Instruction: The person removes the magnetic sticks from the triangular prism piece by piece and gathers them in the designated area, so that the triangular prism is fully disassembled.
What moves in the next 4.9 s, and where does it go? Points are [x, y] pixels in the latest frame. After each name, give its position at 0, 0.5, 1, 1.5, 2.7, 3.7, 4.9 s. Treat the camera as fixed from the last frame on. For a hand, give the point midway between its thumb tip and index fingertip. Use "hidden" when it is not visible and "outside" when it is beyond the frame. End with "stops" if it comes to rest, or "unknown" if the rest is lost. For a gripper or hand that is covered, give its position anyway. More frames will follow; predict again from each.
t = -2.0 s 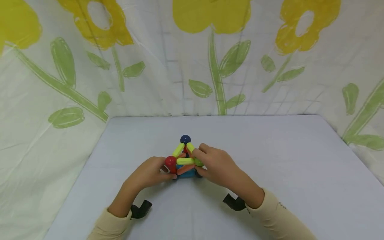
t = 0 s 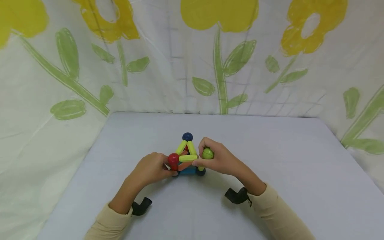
green magnetic ball: [208, 154] [212, 138] [211, 141] stops
short yellow-green magnetic stick: [202, 168] [202, 168] [202, 168] [202, 168] [211, 165] [224, 158] [224, 157]
right hand: [196, 159] [205, 140] [207, 143] [206, 142] [208, 169] [224, 160] [219, 157]

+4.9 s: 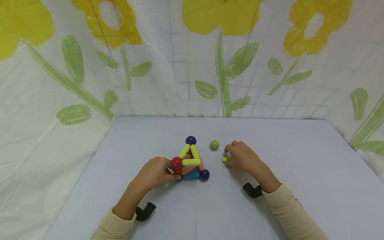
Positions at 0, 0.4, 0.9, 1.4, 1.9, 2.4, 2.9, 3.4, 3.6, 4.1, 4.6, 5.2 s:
short yellow-green magnetic stick: [191, 162] [191, 162] [193, 181] [220, 171] [242, 166] [232, 167] [229, 165] hidden hidden hidden hidden [227, 165]
short yellow-green magnetic stick: [195, 152] [195, 152] [195, 152] [195, 152] [195, 152] [195, 152] [195, 152] [195, 152] [195, 152] [199, 151] [217, 161] [230, 179]
right hand: [222, 160] [198, 165] [194, 180] [220, 173] [244, 166] [234, 168] [232, 165] [212, 159] [198, 160] [202, 157] [219, 165] [231, 178]

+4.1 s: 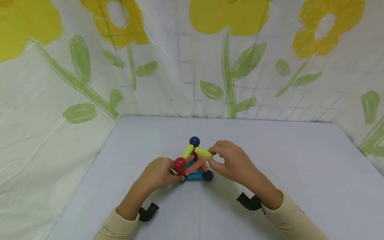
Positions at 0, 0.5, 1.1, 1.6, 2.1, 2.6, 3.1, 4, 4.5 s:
short yellow-green magnetic stick: [203, 153] [222, 163] [235, 182] [233, 177] [232, 174] [231, 172] hidden hidden hidden
right hand: [206, 159] [224, 167] [235, 181] [232, 179] [233, 175] [230, 173] [205, 164] [184, 158] [191, 154]

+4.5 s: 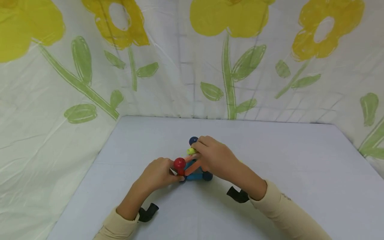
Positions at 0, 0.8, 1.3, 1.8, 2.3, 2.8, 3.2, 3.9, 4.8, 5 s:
short yellow-green magnetic stick: [191, 151] [216, 155] [227, 170] [234, 184] [233, 180] [232, 178] hidden hidden [236, 177] [236, 177]
long orange magnetic stick: [193, 168] [193, 168] [193, 168] [193, 168] [193, 168] [193, 168] [193, 168] [195, 177] [235, 195] [245, 196]
right hand: [191, 155] [216, 155] [227, 172] [234, 185] [233, 182] [233, 180] [225, 175] [198, 181] [240, 197] [249, 198]

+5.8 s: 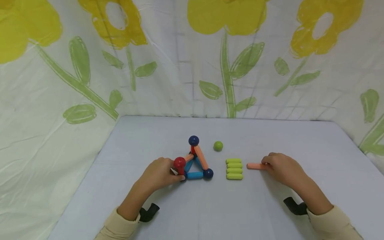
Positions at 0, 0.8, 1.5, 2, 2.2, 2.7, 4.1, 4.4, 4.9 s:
long orange magnetic stick: [201, 157] [201, 157] [202, 159] [203, 161] [204, 162] [211, 167] [259, 170] stops
right hand: [261, 168] [227, 154] [195, 148] [196, 149] [195, 158] [200, 172] [254, 172] stops

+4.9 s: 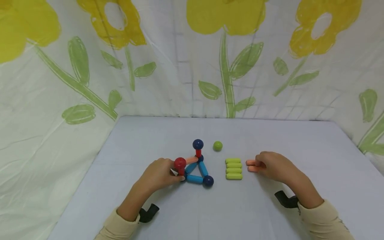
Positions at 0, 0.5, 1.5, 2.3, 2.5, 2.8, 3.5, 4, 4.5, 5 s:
dark blue magnetic ball: [198, 144] [198, 144] [198, 144] [200, 143] [204, 140] [209, 136] [231, 142] [229, 145] [229, 146] hidden
right hand: [254, 170] [250, 165] [203, 147] [196, 144] [200, 141] [205, 137] [226, 143] [225, 147] [225, 146] [206, 148]

